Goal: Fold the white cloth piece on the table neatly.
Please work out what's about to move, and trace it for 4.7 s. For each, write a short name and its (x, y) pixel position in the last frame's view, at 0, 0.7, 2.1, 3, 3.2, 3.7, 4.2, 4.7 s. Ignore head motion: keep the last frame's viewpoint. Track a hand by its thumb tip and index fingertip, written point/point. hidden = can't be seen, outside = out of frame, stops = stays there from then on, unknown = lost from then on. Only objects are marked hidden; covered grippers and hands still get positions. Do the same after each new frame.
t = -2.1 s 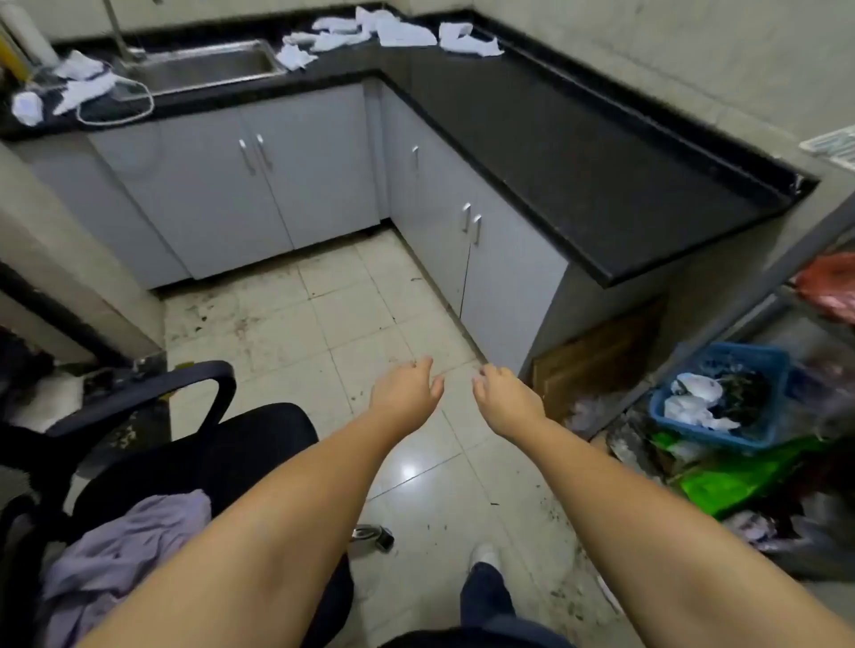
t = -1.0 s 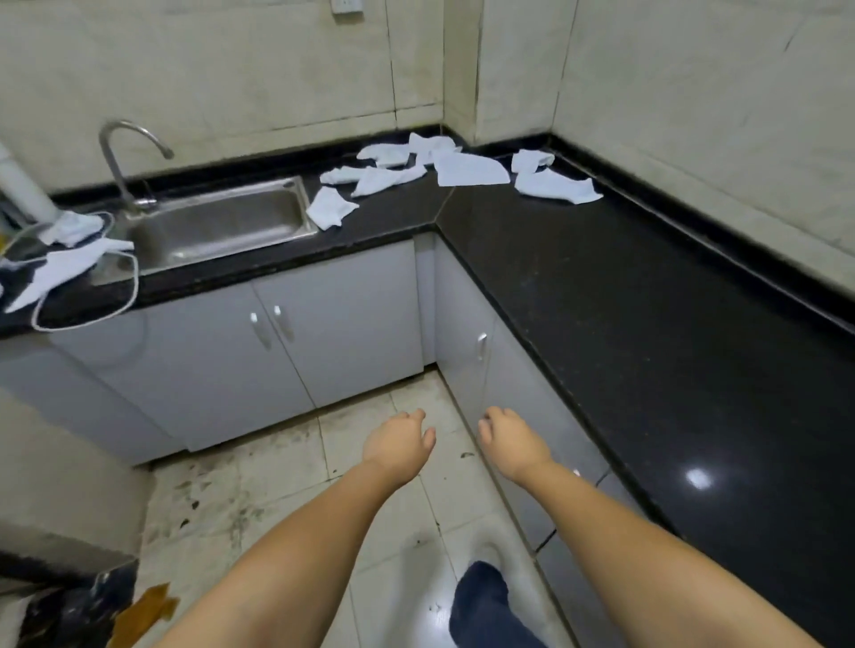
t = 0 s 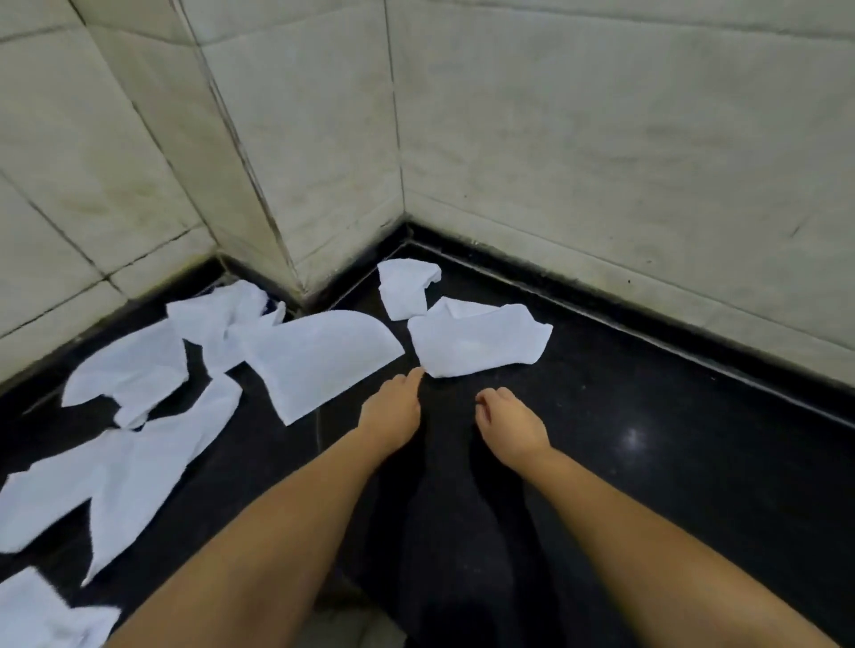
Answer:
white square cloth: (477, 338) (481, 337) (575, 457) (558, 542) (559, 528) (536, 532) (551, 498) (538, 428)
left hand: (412, 393)/(421, 363) (440, 355)/(438, 355) (521, 350)/(533, 362) (493, 487)/(490, 492) (501, 455)/(500, 462) (483, 507)/(457, 465) (483, 459)/(479, 458) (510, 479)/(520, 471)
right hand: (479, 401)/(478, 399) (466, 362)/(465, 368) (721, 423)/(723, 435) (653, 548)/(656, 559) (660, 513)/(649, 519) (530, 465)/(530, 443) (519, 428)/(517, 413) (591, 478)/(592, 473)

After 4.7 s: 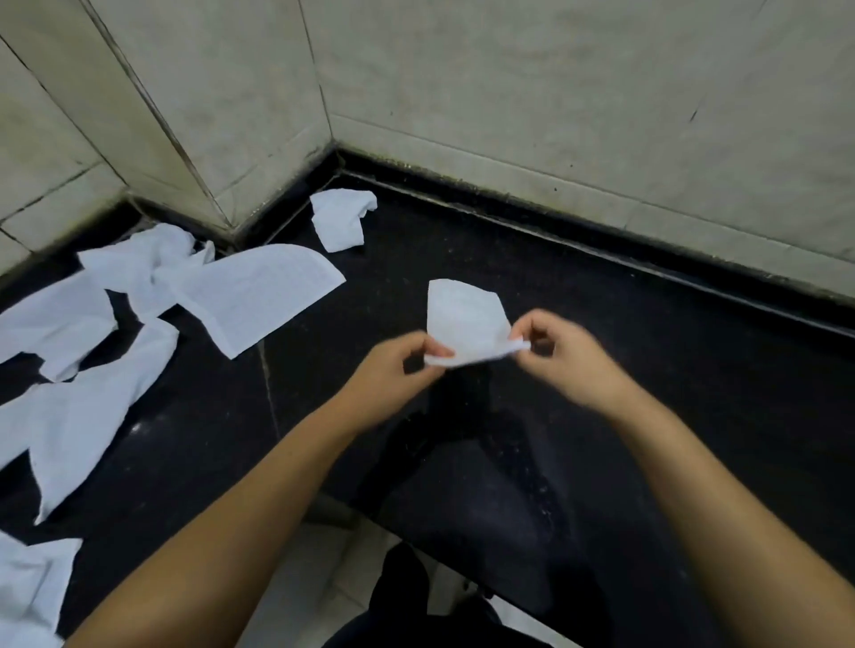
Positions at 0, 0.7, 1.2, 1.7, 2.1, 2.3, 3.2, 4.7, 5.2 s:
white square cloth: (469, 323) (468, 390) (469, 392) (490, 380) (604, 452) (718, 559) hidden hidden hidden
left hand: (443, 368)/(451, 359) (442, 353)/(443, 354) (437, 367)/(414, 364) (461, 367)/(457, 358) (565, 425)/(572, 420) (670, 500)/(681, 506) unknown
right hand: (516, 357)/(512, 348) (496, 356)/(497, 355) (500, 369)/(516, 372) (516, 376)/(520, 372) (648, 448)/(636, 439) (774, 577)/(761, 565) unknown

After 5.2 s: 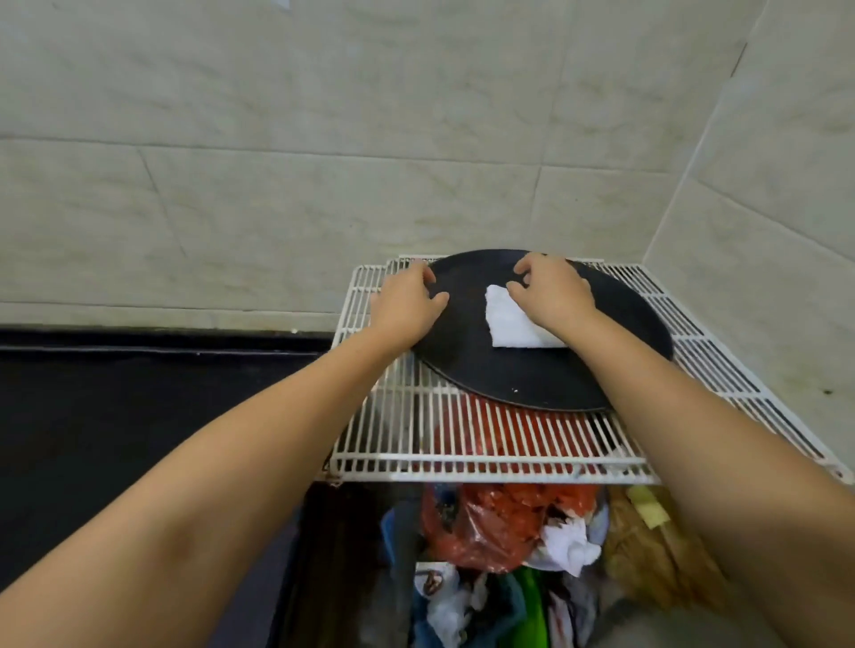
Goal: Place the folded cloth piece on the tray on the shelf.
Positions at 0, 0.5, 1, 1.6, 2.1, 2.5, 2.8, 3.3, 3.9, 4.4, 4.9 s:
left hand: (446, 289)/(432, 281) outside outside outside outside outside outside outside outside outside outside
right hand: (511, 280)/(517, 267) outside outside outside outside outside outside outside outside outside outside

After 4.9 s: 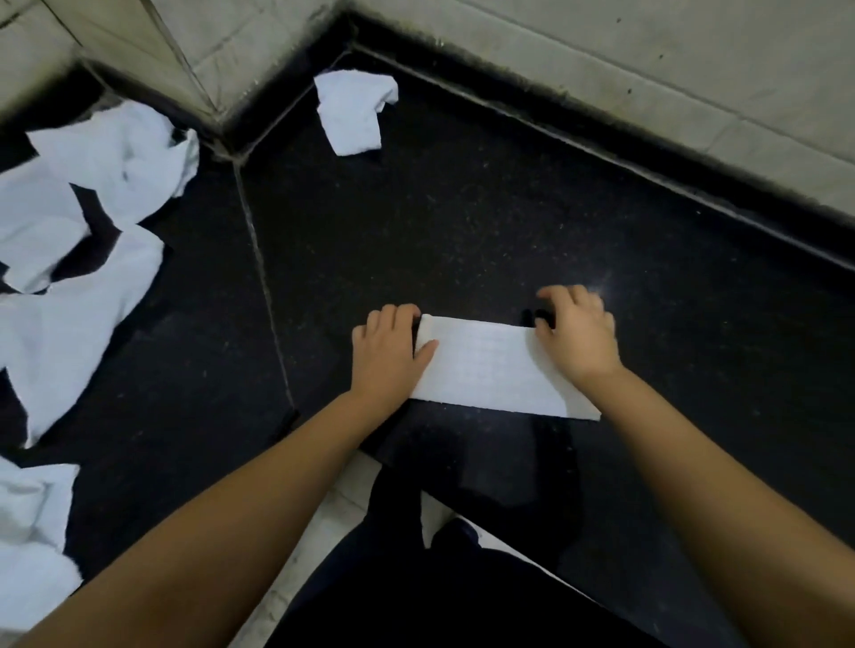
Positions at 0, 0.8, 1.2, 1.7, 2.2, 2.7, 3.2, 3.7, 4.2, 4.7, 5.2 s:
white square cloth: (497, 367) (476, 232) (466, 380) (461, 347) (460, 346) (480, 345) (579, 478) outside outside outside hidden
left hand: (430, 333)/(414, 306) (427, 208)/(425, 213) (429, 427)/(431, 427) (422, 313)/(415, 318) (423, 320)/(396, 314) (445, 334)/(428, 308) (529, 437)/(529, 428) outside outside outside unknown
right hand: (543, 316)/(542, 292) (520, 177)/(524, 175) (505, 422)/(504, 423) (494, 308)/(494, 310) (494, 317)/(512, 316) (515, 342)/(511, 334) (639, 473)/(616, 455) outside outside unknown

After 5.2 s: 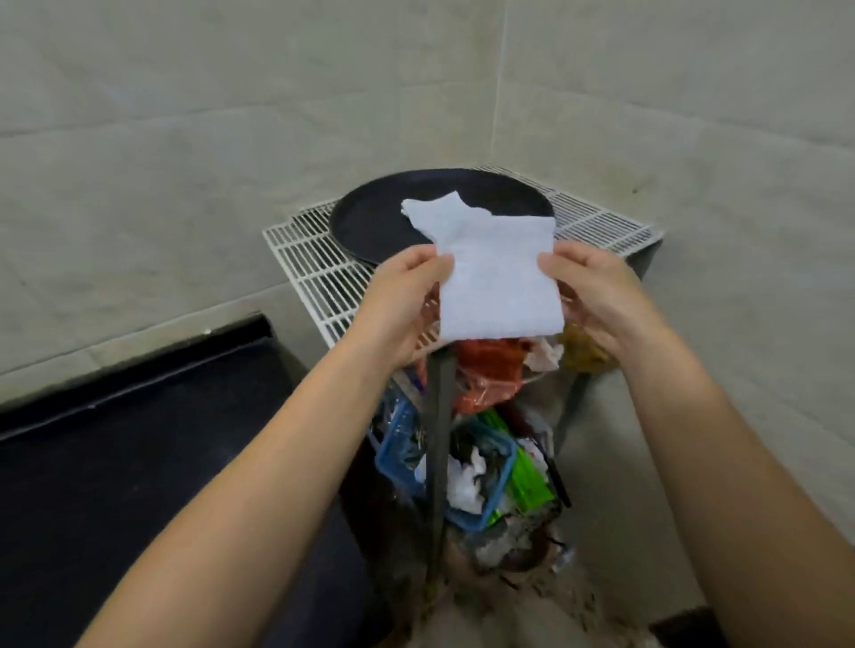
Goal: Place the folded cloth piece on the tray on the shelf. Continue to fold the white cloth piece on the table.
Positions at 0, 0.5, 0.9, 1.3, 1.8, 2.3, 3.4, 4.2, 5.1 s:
white square cloth: (498, 277) (450, 193) (445, 209) (444, 219) hidden hidden hidden hidden hidden
left hand: (450, 261)/(463, 258) (413, 194)/(420, 196) (409, 213)/(414, 214) (354, 216)/(362, 218) outside unknown
right hand: (536, 257)/(526, 254) (463, 177)/(461, 190) (458, 199)/(460, 209) (415, 173)/(405, 171) outside outside unknown

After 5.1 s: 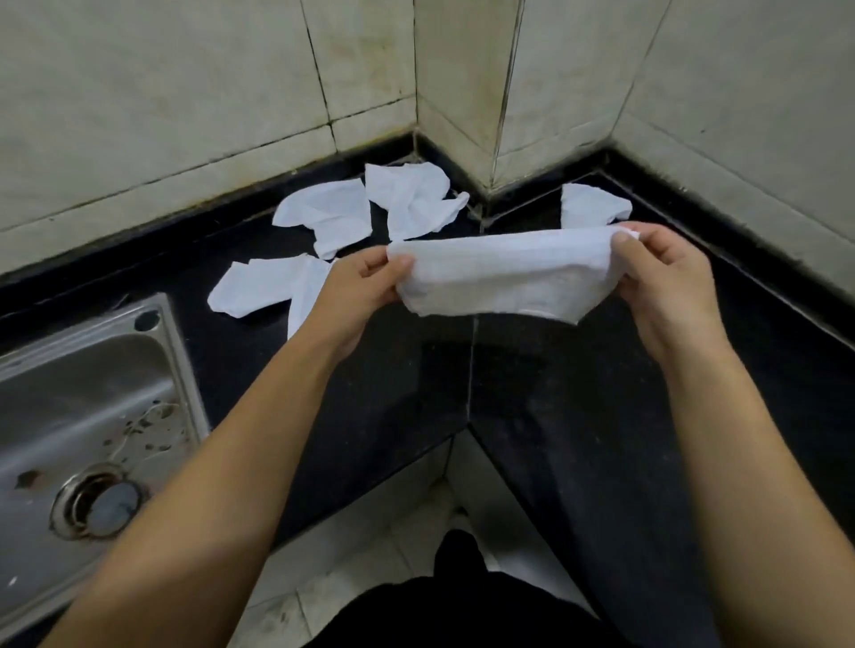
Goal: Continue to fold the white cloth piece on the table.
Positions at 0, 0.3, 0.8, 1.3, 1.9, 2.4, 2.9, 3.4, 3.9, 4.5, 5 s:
white square cloth: (508, 273) (506, 371) (497, 360) (484, 366) (487, 223) (469, 347) (482, 333) (477, 333) (475, 342) (560, 446) hidden
left hand: (406, 260)/(421, 260) (415, 388)/(425, 400) (437, 339)/(430, 350) (429, 390)/(405, 361) (467, 209)/(473, 211) (438, 397)/(444, 402) (460, 319)/(461, 322) (448, 356)/(434, 331) (457, 337)/(443, 331) (544, 419)/(555, 413) outside
right hand: (612, 235)/(602, 235) (572, 403)/(566, 405) (571, 358)/(563, 360) (439, 349)/(439, 334) (535, 220)/(539, 216) (500, 417)/(502, 420) (518, 328)/(516, 330) (508, 371)/(524, 339) (510, 355)/(522, 352) (609, 449)/(598, 443) outside

